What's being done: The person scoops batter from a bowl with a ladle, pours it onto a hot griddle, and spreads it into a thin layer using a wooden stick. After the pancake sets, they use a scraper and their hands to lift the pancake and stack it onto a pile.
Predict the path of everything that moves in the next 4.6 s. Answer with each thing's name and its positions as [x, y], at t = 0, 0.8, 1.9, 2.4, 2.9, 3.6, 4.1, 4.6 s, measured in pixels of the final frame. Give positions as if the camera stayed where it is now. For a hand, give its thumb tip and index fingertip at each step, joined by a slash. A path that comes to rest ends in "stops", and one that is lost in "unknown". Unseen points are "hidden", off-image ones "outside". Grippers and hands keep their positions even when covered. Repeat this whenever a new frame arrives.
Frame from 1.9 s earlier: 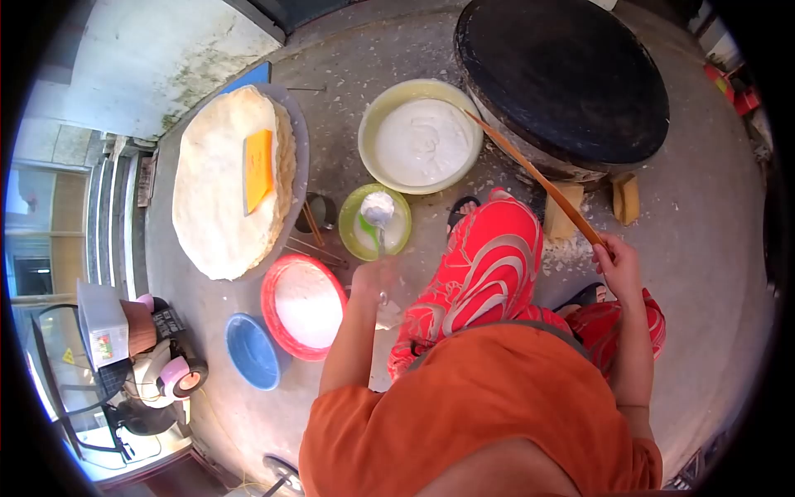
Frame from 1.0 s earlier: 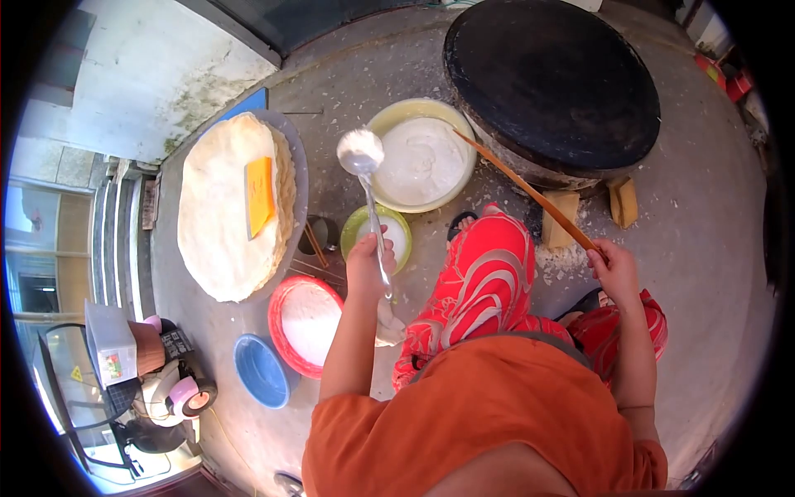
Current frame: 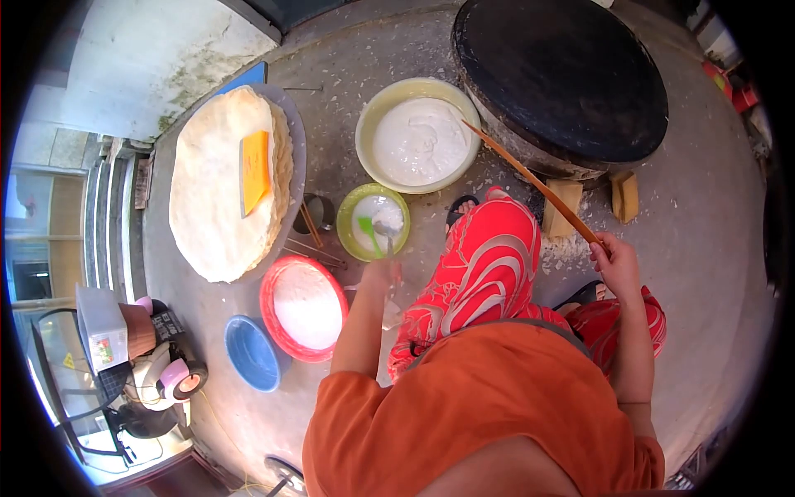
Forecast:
metal ladle: [390, 245] [363, 194] [419, 154] [425, 167] [407, 162] [425, 167] [418, 178] [398, 146]
left hand: [386, 256]/[394, 261] [365, 226]/[373, 226] [411, 167]/[422, 174] [401, 187]/[398, 186] [394, 190]/[391, 194] [388, 201]/[397, 177] [405, 204]/[404, 207] [388, 173]/[382, 178]

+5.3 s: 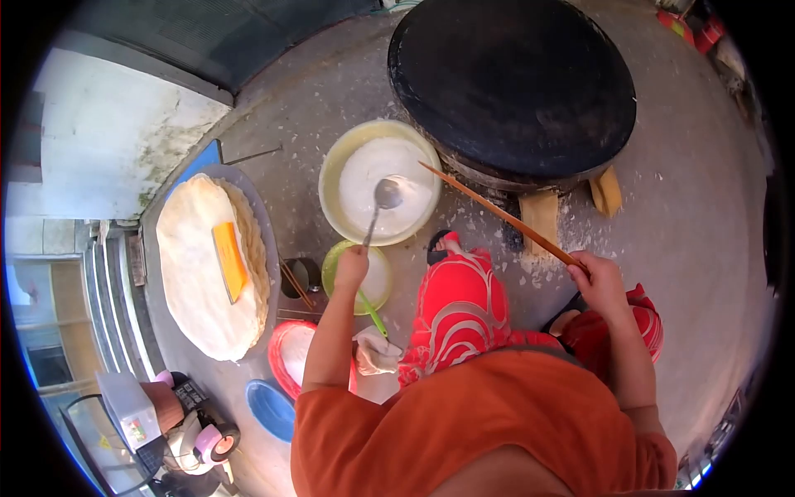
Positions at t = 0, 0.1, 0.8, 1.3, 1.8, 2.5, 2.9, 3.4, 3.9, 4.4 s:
metal ladle: [374, 220] [387, 225] [392, 212] [363, 214] [379, 221] [373, 229] [369, 201] [382, 192] [398, 218] [380, 201]
left hand: [365, 248]/[365, 256] [381, 254]/[375, 260] [382, 238]/[382, 251] [357, 250]/[357, 251] [367, 253]/[368, 257] [365, 258]/[365, 260] [369, 228]/[378, 230] [377, 233]/[379, 235] [393, 251]/[394, 253] [374, 236]/[373, 239]

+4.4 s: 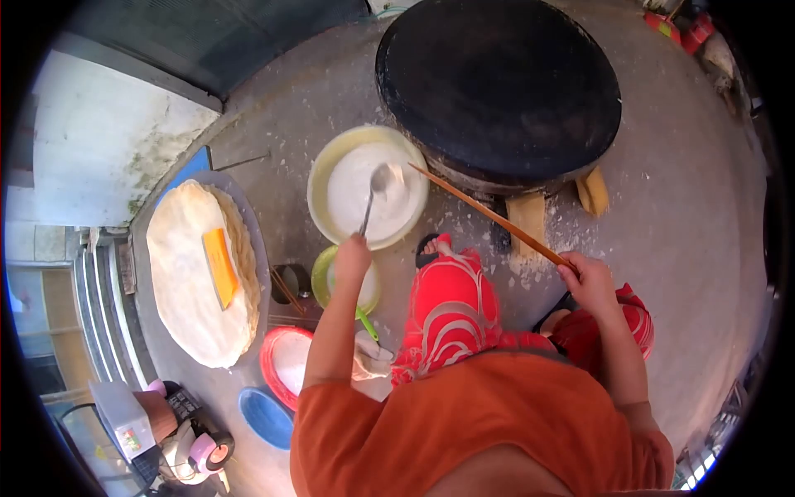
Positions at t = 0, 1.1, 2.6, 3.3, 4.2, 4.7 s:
metal ladle: [369, 206] [351, 244] [402, 89] [385, 63] [373, 175] [383, 192]
wooden spreading stick: [491, 215] [484, 189] [472, 92] [485, 74] [453, 69] [451, 64]
left hand: [363, 241]/[362, 244] [336, 277]/[354, 275] [415, 114]/[422, 111] [387, 84]/[395, 83] [370, 210]/[386, 196] [382, 224]/[394, 209]
right hand: [563, 271]/[563, 261] [560, 263]/[558, 260] [537, 143]/[524, 116] [558, 135]/[545, 109] [505, 111]/[492, 89] [511, 103]/[499, 84]

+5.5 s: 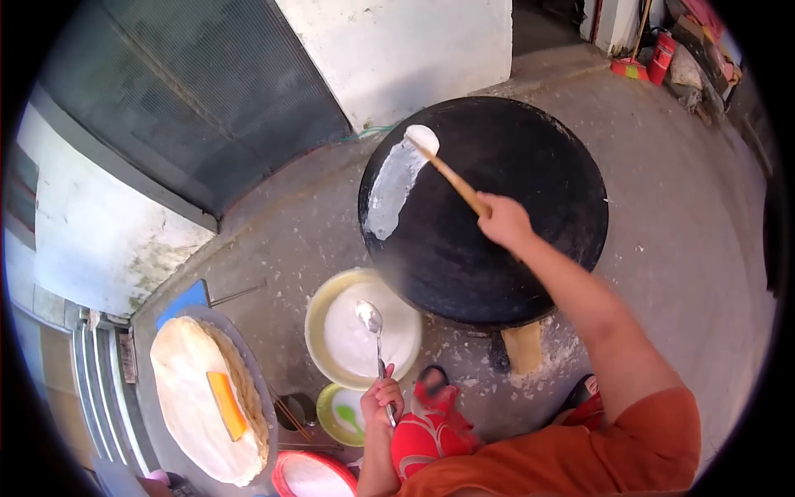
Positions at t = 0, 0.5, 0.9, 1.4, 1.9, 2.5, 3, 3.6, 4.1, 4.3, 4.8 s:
metal ladle: [379, 350] [378, 350] [379, 349] [376, 349] [376, 348] [372, 349] [359, 357] [360, 370] stops
wooden spreading stick: [452, 178] [431, 181] [483, 151] [490, 167] [500, 147] [519, 161] [560, 164] [554, 160] [577, 169] [515, 177] [526, 177]
left hand: [380, 379]/[390, 366] [381, 377]/[390, 365] [379, 379]/[388, 367] [376, 376]/[386, 365] [378, 378]/[387, 366] [375, 375]/[384, 365] [361, 383]/[370, 372] [360, 404]/[374, 389] stops
right hand: [487, 215]/[480, 194] [477, 219]/[468, 197] [521, 196]/[515, 176] [517, 225]/[519, 193] [514, 180]/[516, 158] [534, 222]/[541, 188] [593, 224]/[589, 205] [579, 188]/[569, 181] [593, 207]/[589, 197] [544, 206]/[538, 197] [548, 210]/[544, 199]

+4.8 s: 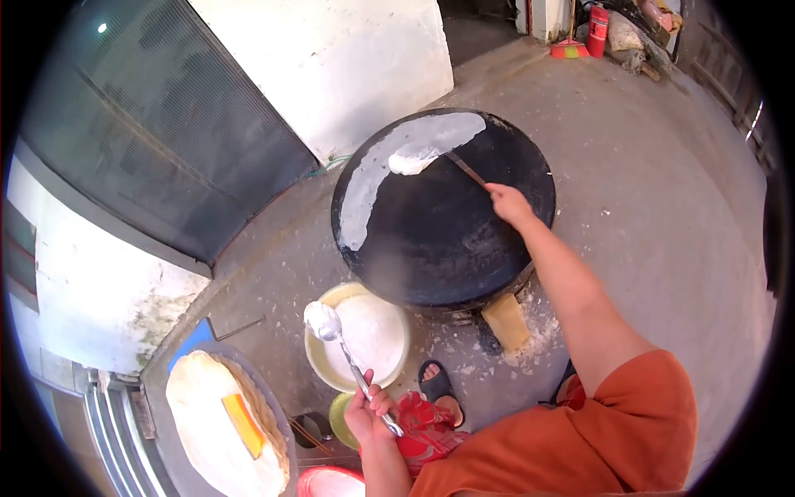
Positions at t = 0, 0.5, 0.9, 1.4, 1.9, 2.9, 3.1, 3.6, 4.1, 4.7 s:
metal ladle: [347, 355] [347, 357] [349, 357] [347, 359] [342, 366] [340, 378] [336, 377] [333, 383] [342, 382] [354, 376]
wooden spreading stick: [467, 170] [439, 199] [437, 210] [426, 235] [435, 249] [370, 286] [385, 310] [395, 307] [442, 295] [461, 298]
left hand: [358, 388]/[367, 372] [358, 389]/[368, 374] [359, 387]/[371, 373] [358, 390]/[369, 375] [354, 394]/[365, 380] [349, 404]/[362, 392] [348, 405]/[360, 391] [344, 409]/[356, 396] [352, 406]/[365, 393] [358, 402]/[373, 389]
right hand: [493, 194]/[488, 185] [480, 206]/[472, 202] [478, 218]/[470, 213] [463, 247]/[455, 239] [488, 259]/[479, 250] [392, 330]/[388, 301] [408, 365]/[405, 332] [414, 350]/[410, 318] [457, 358]/[461, 324] [486, 350]/[481, 322]

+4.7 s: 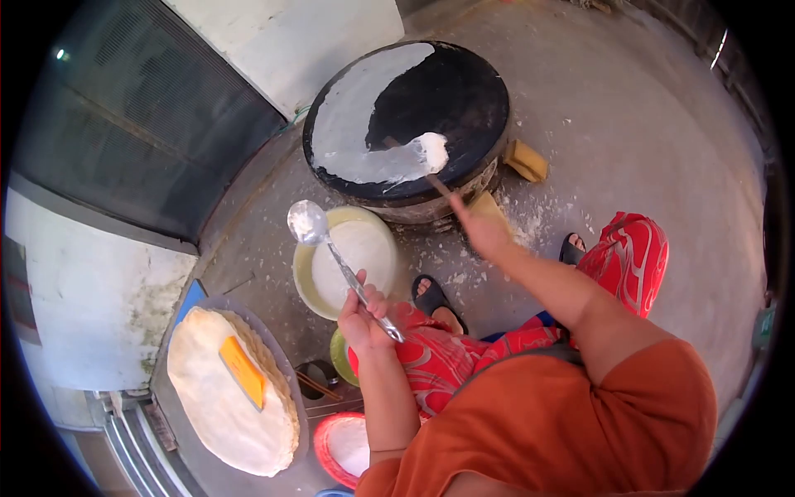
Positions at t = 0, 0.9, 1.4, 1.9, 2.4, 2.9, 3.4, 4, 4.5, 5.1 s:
metal ladle: [339, 261] [351, 249] [360, 234] [361, 227] [363, 216] [362, 209] [361, 207] [354, 225] [350, 235] [349, 238]
wooden spreading stick: [432, 180] [498, 131] [498, 98] [481, 71] [462, 80] [494, 62] [471, 63] [437, 79] [440, 74] [415, 96]
left hand: [348, 290]/[361, 273] [361, 278]/[371, 259] [368, 264]/[378, 245] [368, 251]/[377, 234] [368, 242]/[378, 224] [372, 236]/[381, 220] [373, 238]/[383, 220] [364, 255]/[374, 237] [362, 266]/[370, 248] [359, 267]/[370, 250]
right hand: [469, 232]/[456, 199] [537, 166]/[522, 149] [544, 128]/[527, 110] [519, 93]/[504, 80] [514, 88]/[495, 80] [524, 73]/[506, 62] [493, 70]/[486, 69] [466, 89]/[460, 88] [456, 89]/[451, 88] [440, 103]/[434, 101]

